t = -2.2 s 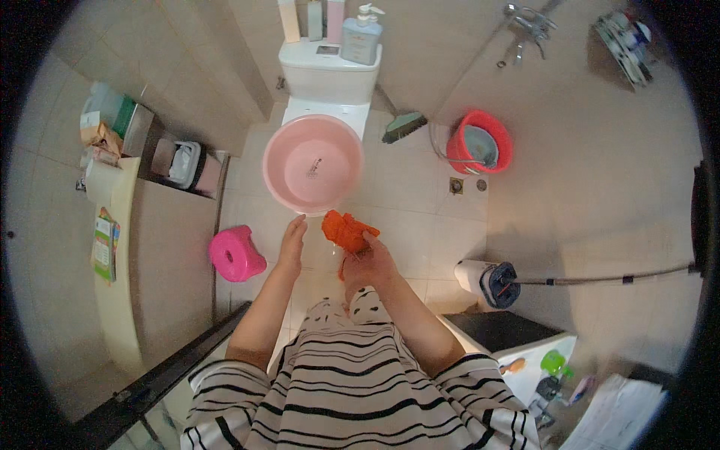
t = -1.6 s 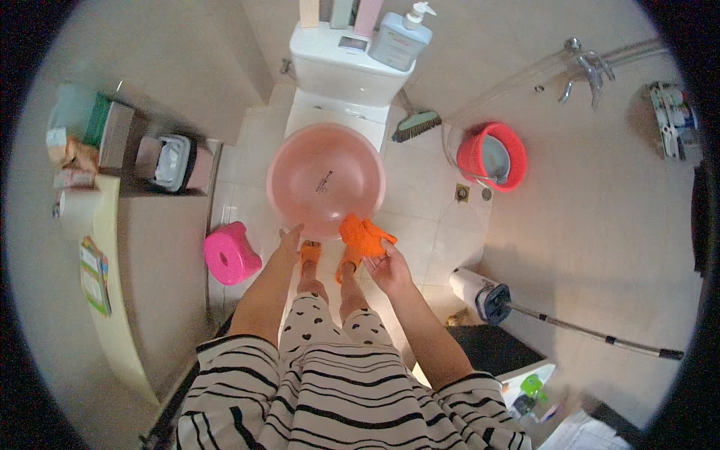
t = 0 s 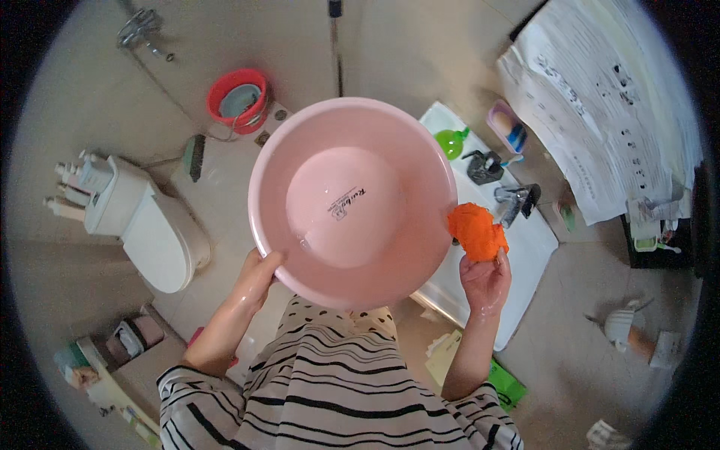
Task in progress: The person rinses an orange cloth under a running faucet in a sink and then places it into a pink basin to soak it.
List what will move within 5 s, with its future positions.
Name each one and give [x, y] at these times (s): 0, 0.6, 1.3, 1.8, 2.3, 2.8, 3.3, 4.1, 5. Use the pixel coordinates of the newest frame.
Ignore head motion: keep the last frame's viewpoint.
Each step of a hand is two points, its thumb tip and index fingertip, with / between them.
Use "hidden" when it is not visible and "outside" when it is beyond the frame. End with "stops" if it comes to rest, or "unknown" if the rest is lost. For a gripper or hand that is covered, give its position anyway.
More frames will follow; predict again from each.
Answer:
pink plastic basin: [351, 204] [451, 250] [465, 256] [490, 268] [488, 269] [471, 239] [506, 264] [505, 286] [477, 261]
orange cloth: [478, 232] [563, 233] [571, 250] [581, 272] [577, 282] [547, 271] [603, 281] [602, 263] [559, 286]
left hand: [283, 254]/[287, 245] [405, 271]/[391, 262] [421, 265]/[416, 271] [433, 255]/[425, 259] [432, 247]/[423, 250] [432, 243]/[422, 220] [445, 243]/[425, 231] [437, 274]/[433, 275] [428, 247]/[417, 221]
right hand: [506, 248]/[494, 230] [526, 223]/[514, 221] [529, 231]/[519, 229] [542, 263]/[532, 258] [543, 276]/[534, 270] [506, 253]/[502, 251] [558, 274]/[554, 262] [578, 253]/[568, 243] [523, 275]/[516, 271]

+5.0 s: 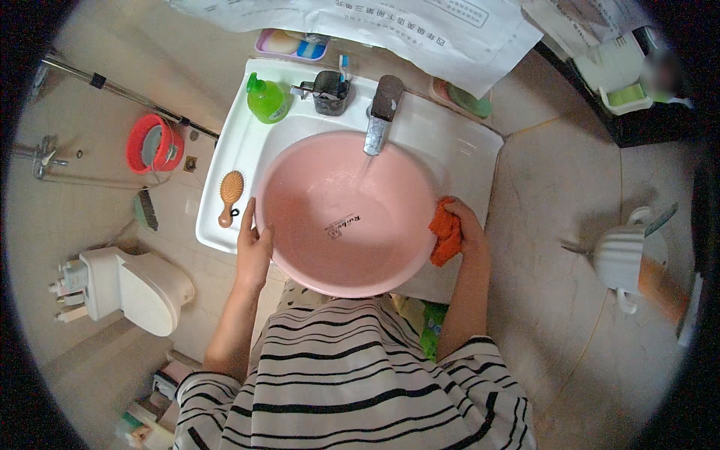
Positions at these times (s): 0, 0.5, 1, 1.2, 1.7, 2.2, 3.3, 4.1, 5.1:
orange cloth: [446, 232] [423, 205] [344, 190] [344, 190] [344, 190] [344, 190] [361, 199] [356, 190] [341, 208]
left hand: [270, 226]/[254, 201] [277, 217]/[261, 196] [276, 232]/[257, 206] [272, 232]/[253, 206] [272, 235]/[264, 221] [285, 235]/[273, 216] [343, 212]/[347, 189] [314, 206]/[310, 184] [294, 229]/[308, 219]
right hand: [449, 204]/[441, 199] [429, 174]/[424, 173] [419, 209]/[429, 195] [420, 213]/[422, 196] [412, 198]/[412, 177] [363, 193]/[370, 189] [390, 189]/[387, 184] [386, 203]/[381, 197] [389, 241]/[389, 231]

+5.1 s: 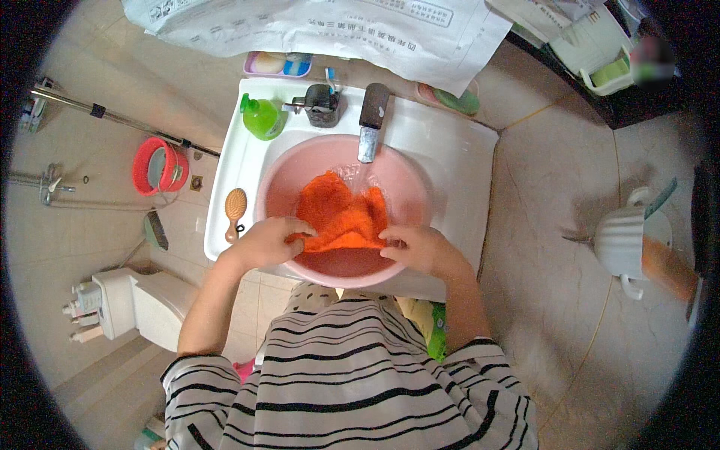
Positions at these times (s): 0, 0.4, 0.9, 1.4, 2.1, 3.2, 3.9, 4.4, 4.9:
pink plastic basin: [343, 211] [343, 211] [345, 209] [340, 231] [339, 227] [345, 228] stops
left hand: [297, 240]/[309, 230] [276, 213]/[261, 179] [275, 218]/[271, 199] [270, 248]/[266, 221] [267, 246]/[264, 223] [277, 190]/[267, 175] [270, 194]/[262, 178] [275, 190]/[264, 179] [278, 181]/[268, 169]
right hand: [389, 246]/[389, 235] [413, 207]/[427, 181] [414, 212]/[422, 191] [416, 234]/[419, 217] [413, 226]/[419, 210] [416, 228]/[416, 210] [409, 200]/[423, 188] stops

